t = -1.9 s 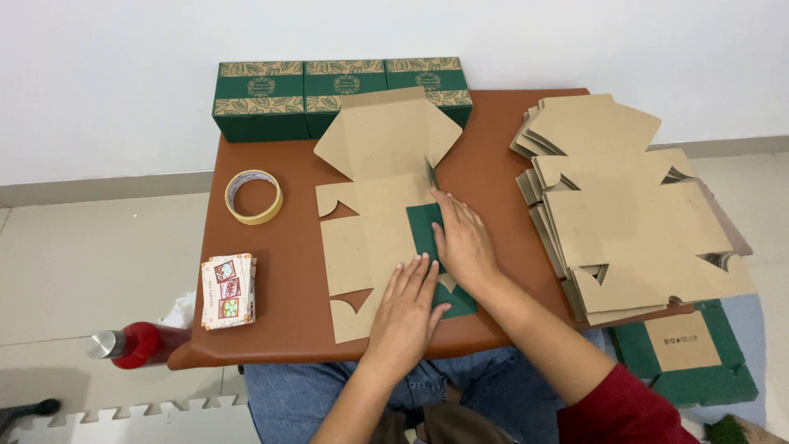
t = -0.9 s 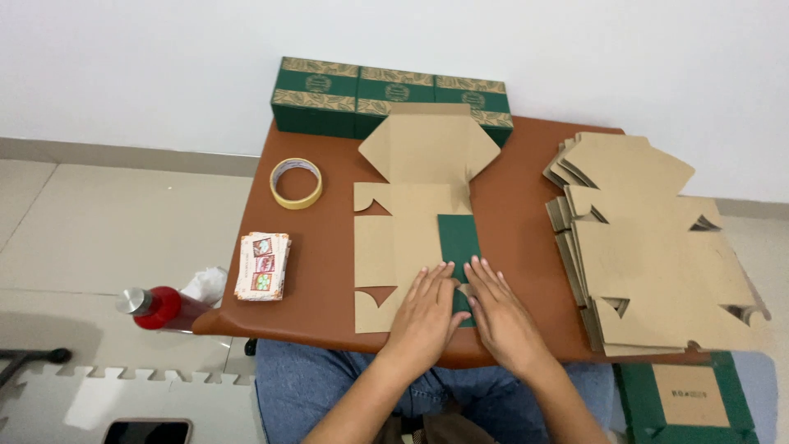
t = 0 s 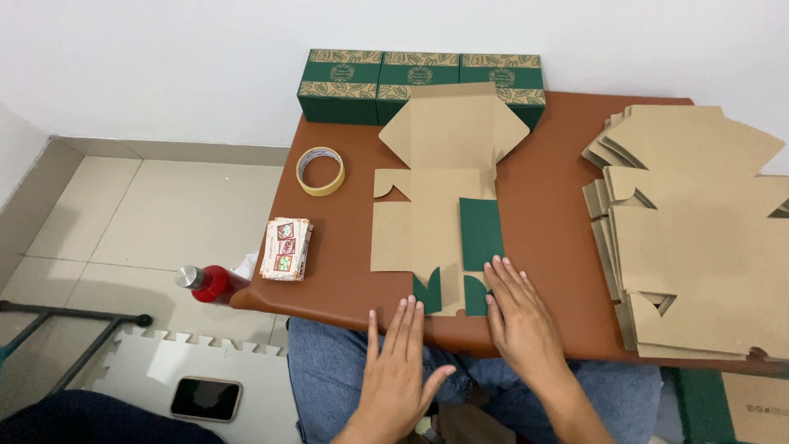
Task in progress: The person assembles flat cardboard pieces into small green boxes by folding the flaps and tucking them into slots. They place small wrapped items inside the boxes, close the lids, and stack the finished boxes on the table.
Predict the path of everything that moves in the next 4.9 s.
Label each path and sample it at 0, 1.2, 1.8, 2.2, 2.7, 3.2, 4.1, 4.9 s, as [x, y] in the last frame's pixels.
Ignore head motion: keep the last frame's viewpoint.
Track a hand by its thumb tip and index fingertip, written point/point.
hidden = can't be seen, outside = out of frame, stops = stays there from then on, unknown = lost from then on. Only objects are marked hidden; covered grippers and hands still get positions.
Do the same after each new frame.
green and brown folding cardboard box: [451, 205] [465, 200] [467, 205] [467, 210] [466, 213] [467, 212] [471, 211] [455, 257]
left hand: [458, 366]/[422, 306] [453, 318]/[412, 251] [452, 316]/[440, 275] [453, 308]/[441, 266] [453, 243]/[440, 207] [451, 243]/[431, 204] [459, 250]/[441, 179] [436, 315]/[419, 265]
right hand: [490, 299]/[485, 266] [486, 301]/[485, 266] [466, 315]/[464, 270] [469, 323]/[464, 282] [469, 323]/[470, 278] [468, 323]/[469, 279] [470, 322]/[470, 278] [572, 325]/[530, 293]

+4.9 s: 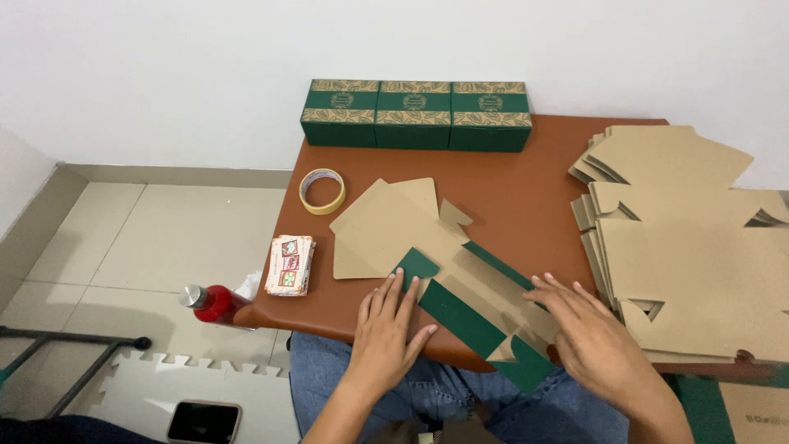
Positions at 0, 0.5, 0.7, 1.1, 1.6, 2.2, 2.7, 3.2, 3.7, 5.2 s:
left hand: [435, 325]/[418, 278] [418, 296]/[411, 276] [415, 295]/[411, 274] [411, 299]/[411, 274] [410, 299]/[409, 274] [381, 317]/[351, 291] [395, 293]/[363, 264] [419, 302]/[382, 258] [396, 262]/[359, 235] [453, 299]/[453, 312]
right hand: [565, 331]/[524, 301] [464, 202]/[444, 198] [448, 221]/[433, 212] [435, 207]/[404, 199] [406, 207]/[388, 188] [401, 215]/[397, 203] [396, 208]/[399, 200] [396, 210]/[399, 203] [391, 180]/[397, 188] [502, 352]/[504, 350]

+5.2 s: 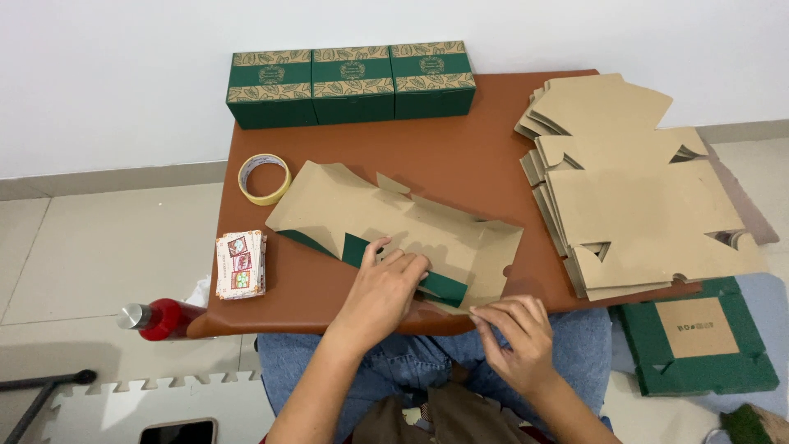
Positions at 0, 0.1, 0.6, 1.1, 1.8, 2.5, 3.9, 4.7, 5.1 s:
green and brown folding cardboard box: [397, 234] [398, 232] [395, 232] [393, 230] [430, 227] [417, 226] [425, 221] stops
left hand: [417, 270]/[418, 283] [407, 275]/[416, 284] [404, 281]/[418, 285] [424, 293]/[439, 298] [381, 278]/[391, 256] [405, 334]/[400, 329] [403, 293]/[407, 287] [406, 293]/[411, 291] [394, 295]/[392, 269]
right hand: [471, 314]/[472, 311] [470, 301]/[470, 299] [455, 302]/[454, 303] [507, 265]/[480, 251] [498, 331]/[499, 320] [437, 282]/[436, 280] [490, 246]/[481, 243] [462, 260]/[443, 254] [464, 259]/[445, 262]

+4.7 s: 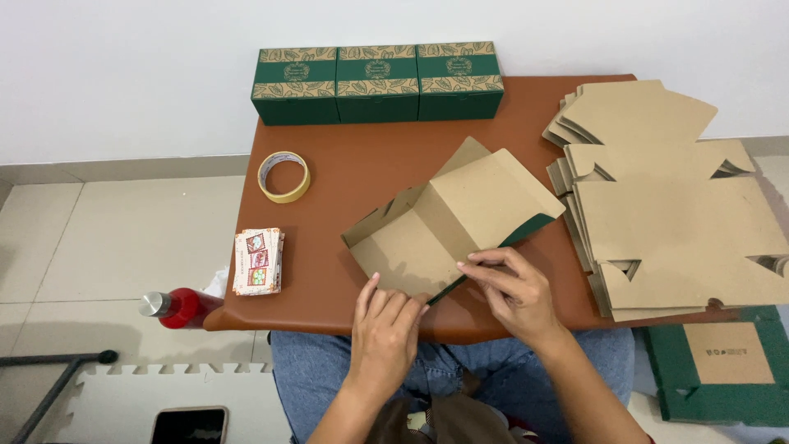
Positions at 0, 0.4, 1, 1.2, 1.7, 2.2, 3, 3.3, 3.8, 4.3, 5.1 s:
green and brown folding cardboard box: [444, 229] [440, 227] [452, 211] [453, 210] [443, 213] [443, 211] [443, 211] [449, 211] stops
left hand: [420, 303]/[425, 301] [408, 304]/[406, 277] [404, 288]/[436, 263] [397, 251]/[431, 231] [376, 217]/[389, 221] [398, 233]/[402, 233] [409, 249]/[422, 248] [411, 254]/[436, 249] [419, 292]/[412, 296] [293, 285]/[297, 265] [244, 295]/[227, 271]
right hand: [479, 272]/[460, 265] [482, 270]/[462, 272] [451, 304]/[449, 273] [457, 294]/[445, 281] [461, 286]/[461, 289] [455, 288]/[452, 286] [449, 290]/[447, 288] [428, 299]/[432, 290] [504, 301]/[504, 293] [381, 334]/[375, 315] [265, 276]/[259, 274]

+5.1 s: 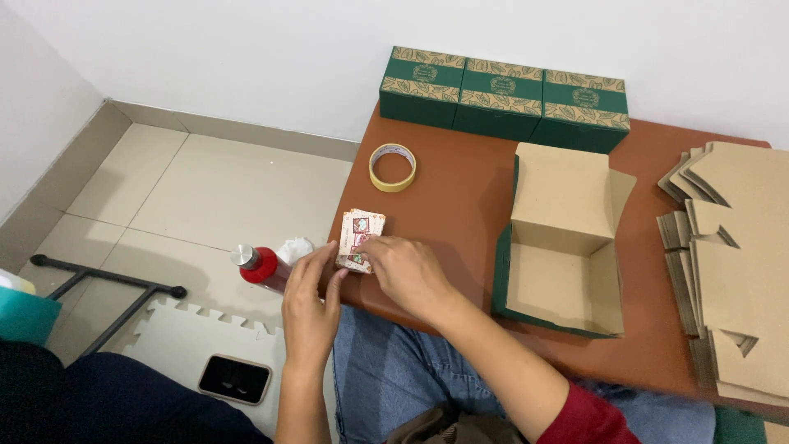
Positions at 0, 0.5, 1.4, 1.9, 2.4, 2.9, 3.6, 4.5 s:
green and brown folding cardboard box: [561, 244] [561, 244] [561, 244] [561, 244] [565, 237] [572, 238] [571, 276] [577, 276]
small white printed card packet: [360, 239] [408, 302] [550, 264] [546, 263] [550, 266] [550, 266] hidden hidden
left hand: [347, 271]/[338, 244] [393, 290]/[390, 255] [512, 256]/[526, 248] [515, 258]/[517, 253] [514, 169]/[509, 133] [507, 183]/[516, 145] [488, 283]/[506, 232] [494, 316]/[514, 280]
right hand: [367, 258]/[359, 255] [452, 334]/[433, 324] [575, 266]/[567, 270] [565, 260]/[561, 260] [628, 199]/[637, 172] [645, 194]/[660, 160] [647, 324]/[623, 275] [642, 339]/[635, 305]

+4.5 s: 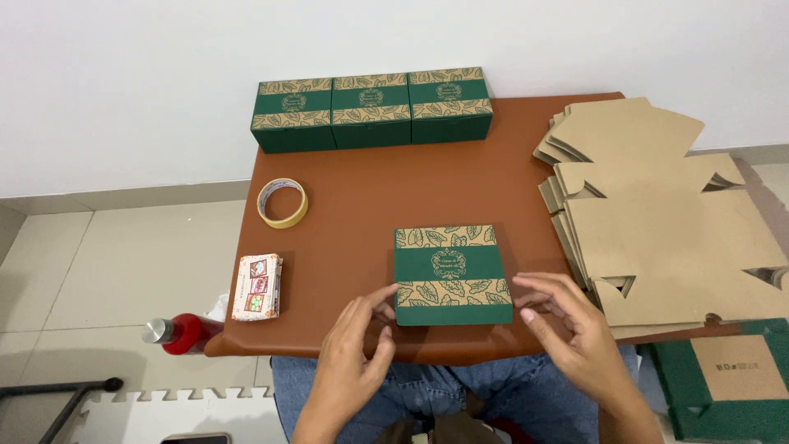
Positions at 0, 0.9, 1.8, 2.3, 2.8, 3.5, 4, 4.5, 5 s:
green and brown folding cardboard box: [451, 271] [450, 271] [450, 269] [458, 252] [344, 97] [287, 80] [280, 78] [286, 83] [286, 83]
left hand: [387, 331]/[398, 290] [403, 317]/[403, 305] [401, 318]/[396, 288] [407, 306]/[402, 274] [296, 148]/[283, 105] [243, 113]/[237, 87] [248, 111]/[224, 78] [455, 299]/[458, 263] [529, 298]/[538, 275]
right hand: [526, 313]/[515, 282] [503, 318]/[497, 308] [503, 320]/[497, 304] [511, 304]/[511, 288] [404, 138]/[396, 119] [334, 111]/[322, 95] [338, 131]/[323, 80] [463, 323]/[462, 277] [608, 341]/[592, 294]

